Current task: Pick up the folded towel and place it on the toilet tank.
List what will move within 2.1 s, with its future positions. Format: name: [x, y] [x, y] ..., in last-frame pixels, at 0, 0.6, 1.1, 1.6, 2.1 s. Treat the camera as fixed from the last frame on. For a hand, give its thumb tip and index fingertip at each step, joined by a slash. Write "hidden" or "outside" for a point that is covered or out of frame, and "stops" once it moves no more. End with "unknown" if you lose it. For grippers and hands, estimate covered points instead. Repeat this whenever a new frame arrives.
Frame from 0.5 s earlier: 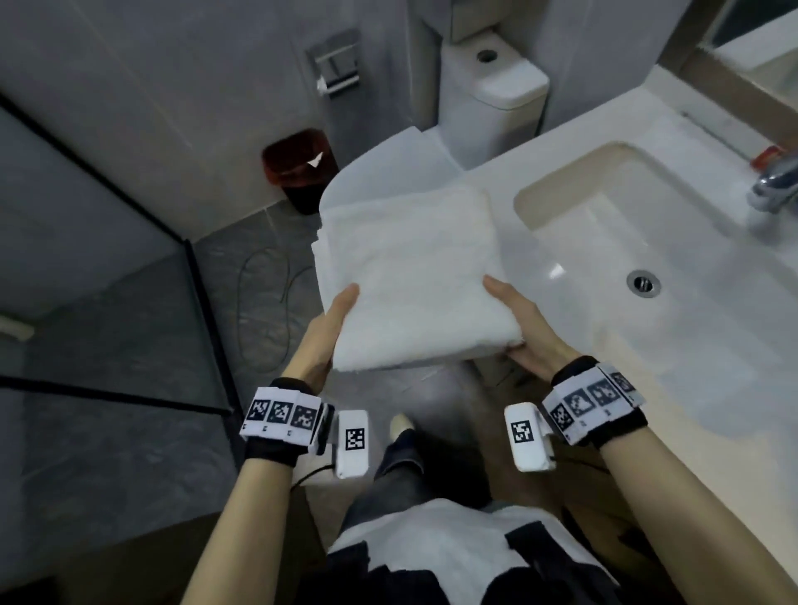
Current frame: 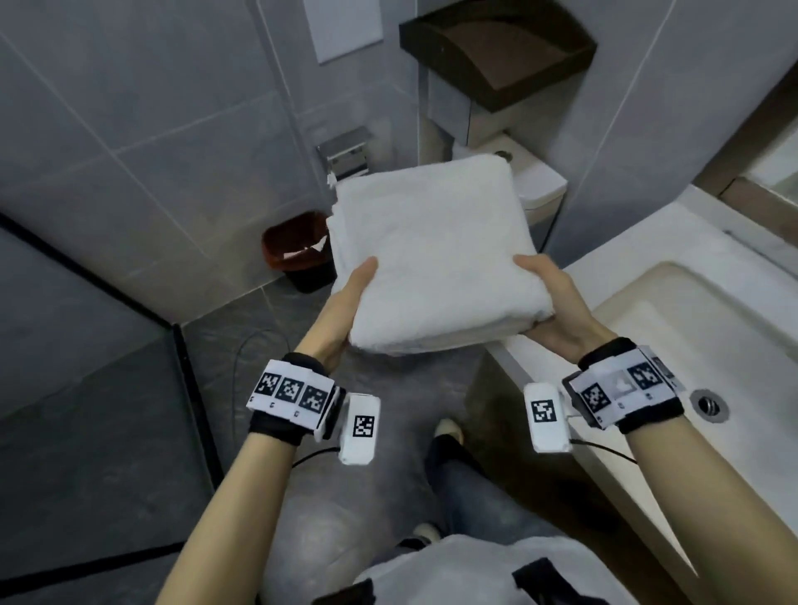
folded white towel: [436, 253] [381, 103] outside outside [492, 3]
left hand: [374, 257]/[380, 263] [335, 104]/[349, 129] outside outside outside/[477, 17]
right hand: [515, 259]/[492, 261] [431, 89]/[418, 102] outside outside outside/[521, 0]

